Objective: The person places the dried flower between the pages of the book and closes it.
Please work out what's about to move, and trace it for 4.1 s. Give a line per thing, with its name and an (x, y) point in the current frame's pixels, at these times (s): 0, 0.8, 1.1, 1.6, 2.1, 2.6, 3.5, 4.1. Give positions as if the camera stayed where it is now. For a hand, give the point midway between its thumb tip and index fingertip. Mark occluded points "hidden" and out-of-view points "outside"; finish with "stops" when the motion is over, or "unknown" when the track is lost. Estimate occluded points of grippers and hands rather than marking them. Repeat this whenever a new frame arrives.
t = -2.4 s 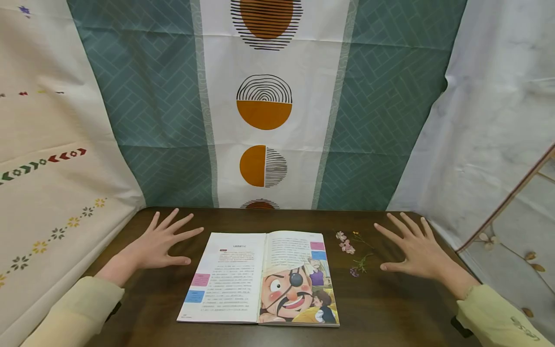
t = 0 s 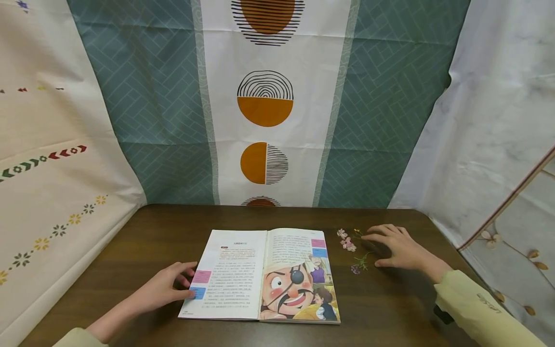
purple dried flower with green leaves: (360, 263) (360, 263) (360, 263) (360, 263) (360, 262) (358, 262) (347, 248) (331, 239)
right hand: (366, 252) (368, 256) (369, 255) (370, 255) (371, 254) (368, 253) (359, 234) (340, 224)

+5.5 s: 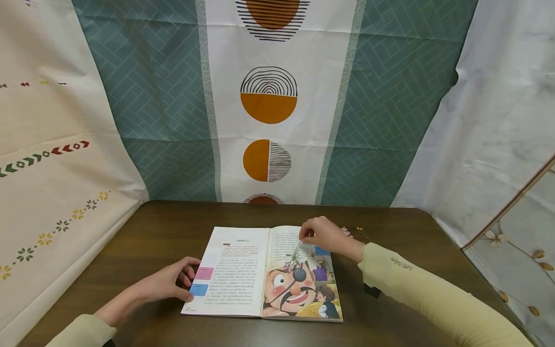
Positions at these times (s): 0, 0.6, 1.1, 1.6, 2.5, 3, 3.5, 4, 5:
right hand: (299, 242) (291, 239) (289, 239) (292, 240) (295, 237) (301, 259) (306, 280) (313, 299) (321, 311)

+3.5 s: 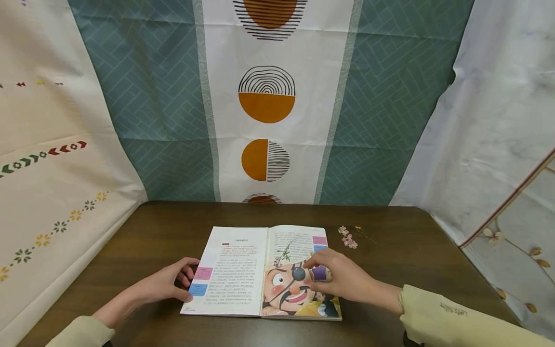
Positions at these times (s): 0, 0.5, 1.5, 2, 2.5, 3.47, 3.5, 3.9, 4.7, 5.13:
right hand: (305, 279) (312, 298) (320, 310) (328, 295) (327, 274) (316, 239) (316, 238) (307, 230) (280, 219) (256, 218)

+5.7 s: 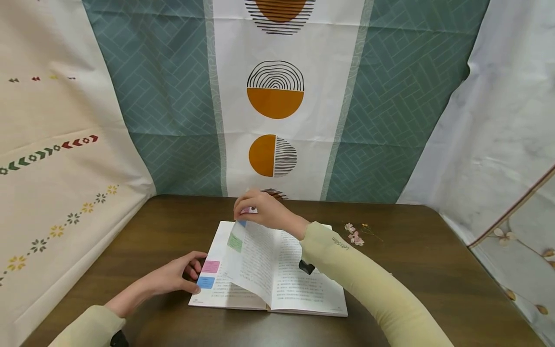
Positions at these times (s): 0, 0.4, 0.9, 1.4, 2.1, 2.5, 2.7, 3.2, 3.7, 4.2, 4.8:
right hand: (234, 221) (218, 231) (212, 239) (212, 246) (212, 250) (214, 248) (215, 248) (220, 248) (246, 232) (304, 200) (340, 213)

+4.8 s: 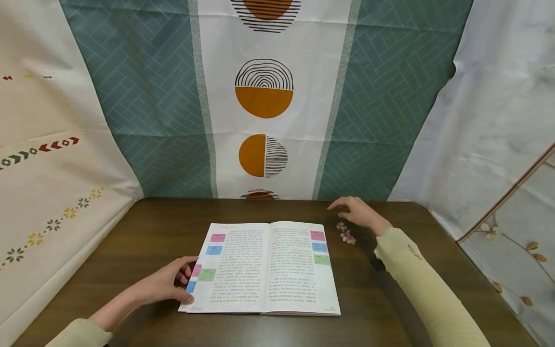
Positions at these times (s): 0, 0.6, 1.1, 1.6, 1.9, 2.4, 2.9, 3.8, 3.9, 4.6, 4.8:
right hand: (331, 213) (334, 222) (336, 224) (341, 226) (341, 228) (346, 233) (350, 237) (359, 241) (360, 240) (359, 236) (360, 236)

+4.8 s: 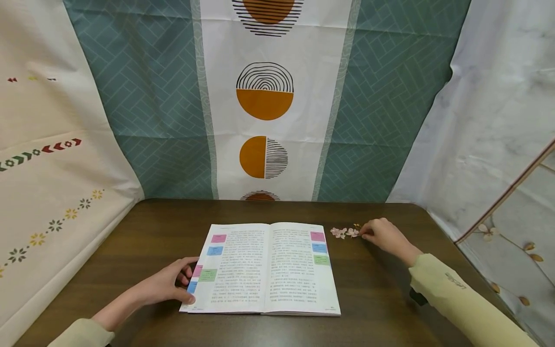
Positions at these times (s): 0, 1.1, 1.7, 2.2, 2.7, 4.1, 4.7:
pink dried flower sprig: (344, 232) (346, 233) (338, 226) (316, 231) (302, 238) (288, 259) (286, 257)
right hand: (360, 236) (362, 230) (352, 222) (332, 223) (313, 227) (294, 246) (293, 244)

